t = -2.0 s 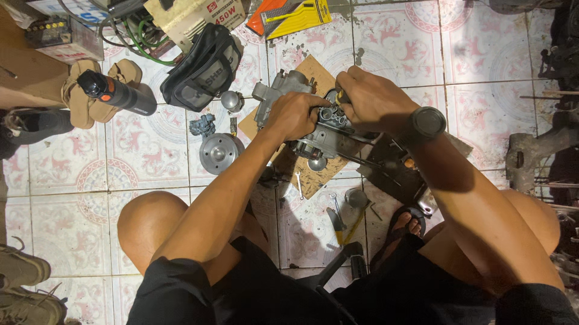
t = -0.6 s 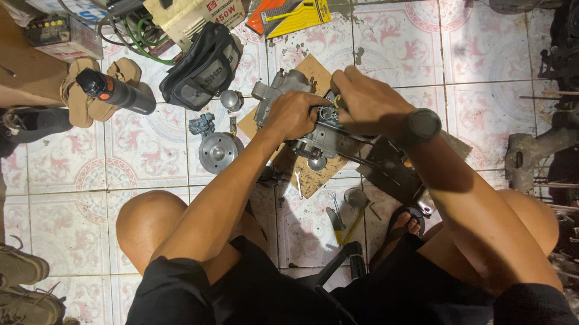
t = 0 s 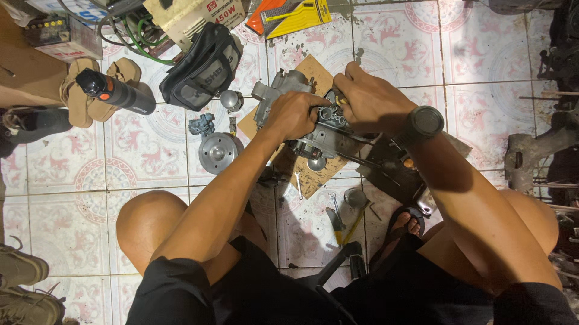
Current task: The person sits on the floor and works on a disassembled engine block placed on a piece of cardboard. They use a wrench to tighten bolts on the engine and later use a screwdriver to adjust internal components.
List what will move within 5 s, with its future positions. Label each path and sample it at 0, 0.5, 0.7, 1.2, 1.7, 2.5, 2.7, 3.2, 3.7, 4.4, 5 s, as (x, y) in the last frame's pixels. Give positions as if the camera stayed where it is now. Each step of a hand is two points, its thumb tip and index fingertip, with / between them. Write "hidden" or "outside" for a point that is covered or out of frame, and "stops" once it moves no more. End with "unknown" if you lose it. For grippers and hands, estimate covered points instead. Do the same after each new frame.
left hand: (314, 110)/(330, 105) (315, 110)/(330, 106) (314, 111)/(330, 105) (314, 110)/(330, 106) (314, 110)/(330, 106) (315, 111)/(331, 106) (314, 111)/(330, 106) (314, 109)/(328, 106) (311, 103)/(318, 95) (309, 102)/(315, 96) (296, 97)/(302, 96)
right hand: (345, 108)/(344, 94) (344, 108)/(342, 92) (343, 107)/(345, 96) (344, 104)/(348, 92) (341, 107)/(349, 93) (339, 105)/(345, 91) (340, 104)/(347, 93) (349, 109)/(347, 95) (347, 109)/(349, 100) (351, 107)/(355, 104) (345, 112)/(348, 100)

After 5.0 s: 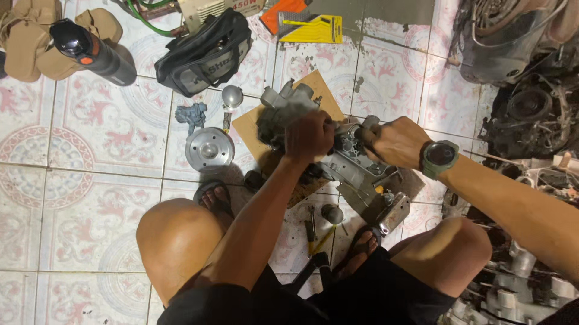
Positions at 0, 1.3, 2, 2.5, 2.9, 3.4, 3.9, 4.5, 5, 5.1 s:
yellow-handled screwdriver: hidden hidden (369, 143) (374, 142) (400, 154) (424, 158) (426, 161) (420, 156) (425, 153) (423, 152)
left hand: (326, 123)/(328, 122) (332, 122)/(332, 122) (333, 119)/(331, 121) (332, 119)/(335, 118) (331, 128)/(350, 114) (361, 139)/(371, 127) (358, 142)/(364, 135) (365, 141)/(368, 140) (360, 145)/(369, 137) (357, 139)/(369, 131)
right hand: (369, 150)/(372, 139) (375, 147)/(378, 145) (366, 150)/(372, 146) (372, 152)/(379, 144) (387, 154)/(393, 144) (412, 160)/(417, 148) (415, 163)/(418, 152) (409, 157)/(413, 146) (414, 158)/(418, 146) (412, 154)/(420, 142)

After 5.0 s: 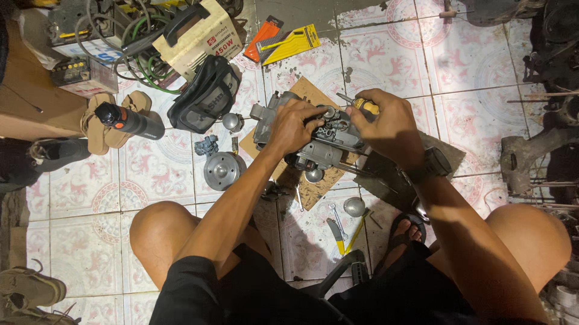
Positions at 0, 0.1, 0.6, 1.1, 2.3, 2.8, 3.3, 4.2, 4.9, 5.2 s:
yellow-handled screwdriver: (363, 105) (362, 105) (338, 109) stops
left hand: (320, 123)/(325, 113) (315, 118)/(323, 107) (310, 115)/(323, 112) (309, 119)/(323, 117) (331, 127)/(332, 103) (330, 127)/(330, 107) (329, 124)/(329, 105) (327, 124)/(331, 102) (324, 120)/(333, 109) (327, 126)/(332, 102)
right hand: (351, 113)/(356, 101) (351, 111)/(357, 97) (337, 118)/(337, 99) (329, 119)/(333, 94) (335, 118)/(338, 102) (328, 118)/(338, 104) (329, 116)/(340, 102) (328, 116)/(340, 105) (328, 117)/(331, 92) (328, 112)/(345, 106)

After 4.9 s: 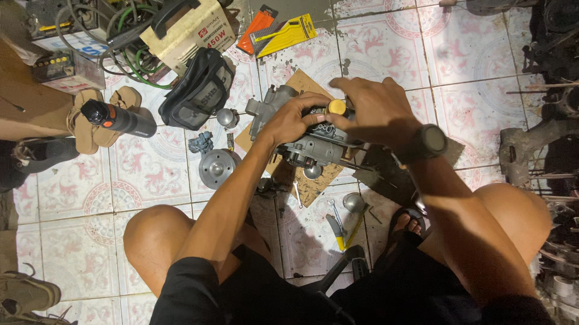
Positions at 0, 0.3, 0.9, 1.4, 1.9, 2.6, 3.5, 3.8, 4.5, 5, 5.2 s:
left hand: (325, 117)/(334, 105) (329, 124)/(333, 98) (327, 121)/(332, 101) (325, 119)/(333, 103) (325, 118)/(333, 103) (326, 121)/(332, 101) (324, 118)/(332, 100) (322, 113)/(332, 103) (311, 103)/(321, 95) (299, 105)/(308, 102) (299, 107)/(308, 104)
right hand: (330, 115)/(333, 87) (330, 109)/(348, 102) (327, 115)/(345, 102) (329, 117)/(336, 97) (326, 120)/(328, 95) (326, 114)/(345, 107) (328, 111)/(347, 104) (329, 114)/(335, 100) (324, 114)/(333, 103) (319, 106)/(336, 108) (322, 98)/(341, 104)

